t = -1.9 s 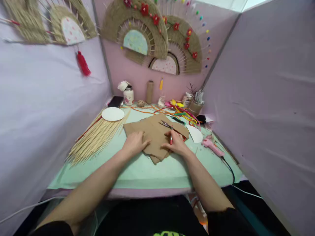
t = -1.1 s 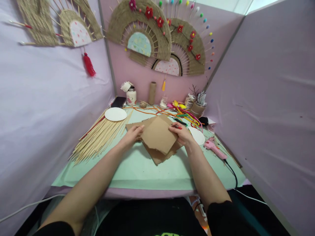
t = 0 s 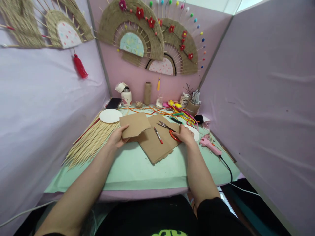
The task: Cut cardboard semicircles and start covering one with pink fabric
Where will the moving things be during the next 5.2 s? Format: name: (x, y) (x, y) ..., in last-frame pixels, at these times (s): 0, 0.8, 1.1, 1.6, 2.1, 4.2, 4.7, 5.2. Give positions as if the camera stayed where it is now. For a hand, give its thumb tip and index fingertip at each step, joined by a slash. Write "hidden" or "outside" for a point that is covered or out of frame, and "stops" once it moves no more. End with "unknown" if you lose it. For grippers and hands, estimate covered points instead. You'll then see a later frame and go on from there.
small brown cardboard piece: (135, 125) (134, 124) (132, 122) (125, 112) (128, 103) (132, 111) stops
red and yellow handled scissors: (170, 130) (171, 129) (171, 130) (175, 123) (149, 139) hidden (150, 138) (150, 139)
left hand: (129, 126)/(130, 122) (128, 125)/(129, 122) (126, 124)/(127, 120) (122, 116)/(124, 111) (128, 109)/(126, 104) (134, 116)/(132, 113) stops
right hand: (172, 132)/(180, 127) (175, 131)/(176, 129) (172, 135)/(176, 130) (173, 124)/(176, 125) (146, 138)/(147, 141) unknown

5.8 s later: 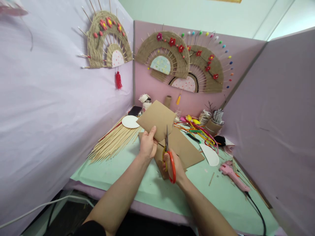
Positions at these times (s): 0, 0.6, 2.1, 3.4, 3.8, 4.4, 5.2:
small brown cardboard piece: (157, 120) (157, 120) (157, 120) (159, 124) (160, 123) (158, 123) (157, 126)
left hand: (156, 125)/(155, 122) (157, 125)/(155, 121) (162, 127)/(157, 122) (164, 130)/(158, 126) (157, 125)/(155, 123) (156, 126)/(152, 121) (157, 130)/(152, 124)

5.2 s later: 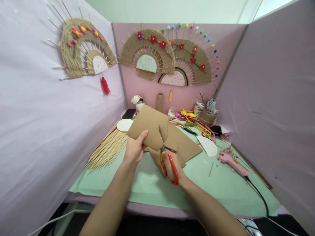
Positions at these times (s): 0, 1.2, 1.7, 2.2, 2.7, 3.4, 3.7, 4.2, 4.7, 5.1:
small brown cardboard piece: (149, 127) (149, 129) (150, 128) (148, 131) (150, 133) (151, 133) (151, 132) (150, 137) stops
left hand: (148, 130)/(143, 126) (149, 132)/(143, 128) (149, 132)/(145, 127) (149, 133)/(143, 127) (150, 135)/(145, 130) (151, 134)/(146, 129) (150, 134)/(145, 128) (150, 138)/(145, 132) stops
right hand: (162, 150)/(162, 162) (161, 150)/(162, 162) (163, 149)/(165, 162) (161, 151)/(161, 161) (161, 150)/(163, 163) (163, 149)/(166, 162) (162, 150)/(161, 161) (164, 149)/(162, 166) (162, 149)/(164, 168) (163, 149)/(165, 169)

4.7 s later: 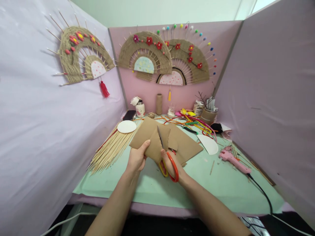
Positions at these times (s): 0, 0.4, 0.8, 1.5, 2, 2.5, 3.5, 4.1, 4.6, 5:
small brown cardboard piece: (150, 138) (150, 138) (151, 139) (130, 121) (151, 155) (171, 127) (134, 116) (142, 121) (146, 122) (147, 122)
red and yellow handled scissors: (164, 151) (164, 151) (165, 151) (163, 155) (182, 140) (195, 137) (170, 149) (160, 149) (162, 149) (163, 150)
left hand: (150, 139)/(145, 134) (150, 140)/(145, 134) (151, 139)/(145, 133) (129, 123)/(125, 118) (147, 154)/(153, 136) (149, 128)/(153, 131) (134, 123)/(134, 125) (139, 129)/(139, 133) (141, 131)/(142, 133) (142, 131)/(142, 136)
right hand: (161, 149)/(163, 168) (161, 149)/(165, 168) (161, 148)/(165, 165) (158, 155)/(167, 165) (172, 143)/(175, 149) (182, 134)/(187, 138) (167, 159)/(169, 156) (158, 159)/(160, 154) (160, 160)/(163, 155) (159, 157)/(164, 156)

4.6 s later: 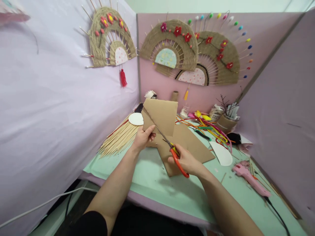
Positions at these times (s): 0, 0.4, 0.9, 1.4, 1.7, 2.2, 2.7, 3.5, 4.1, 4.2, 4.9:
small brown cardboard piece: (160, 117) (161, 118) (163, 121) (164, 120) (164, 119) (165, 119) (165, 119) (166, 121) (170, 123) (169, 124) (164, 130)
left hand: (155, 125)/(153, 128) (155, 125)/(154, 130) (162, 131)/(162, 137) (163, 131)/(162, 138) (163, 132)/(162, 139) (163, 132)/(162, 139) (164, 133)/(162, 141) (165, 132)/(162, 142) (168, 135)/(165, 144) (168, 135)/(165, 144) (164, 131)/(160, 137)
right hand: (169, 159)/(172, 154) (168, 155)/(174, 156) (169, 152)/(175, 158) (172, 154)/(177, 159) (170, 154)/(177, 160) (171, 153)/(175, 159) (171, 152)/(177, 160) (170, 153)/(175, 160) (171, 152)/(177, 161) (171, 151)/(177, 161) (168, 154)/(177, 162)

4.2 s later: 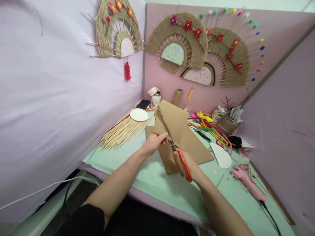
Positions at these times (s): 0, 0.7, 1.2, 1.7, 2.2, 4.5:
small brown cardboard piece: (171, 121) (166, 128) (160, 134) (166, 140) (166, 145) (150, 126)
red and yellow handled scissors: (175, 149) (175, 149) (178, 150) (189, 141) (196, 138) (180, 144)
left hand: (170, 133)/(166, 141) (166, 129)/(161, 134) (155, 124)/(152, 129) (168, 137)/(162, 143) (165, 134)/(164, 138) (158, 128)/(158, 127)
right hand: (171, 149)/(177, 159) (168, 151)/(176, 160) (179, 150)/(178, 159) (175, 146)/(180, 145) (182, 140)/(189, 142) (179, 146)/(175, 152)

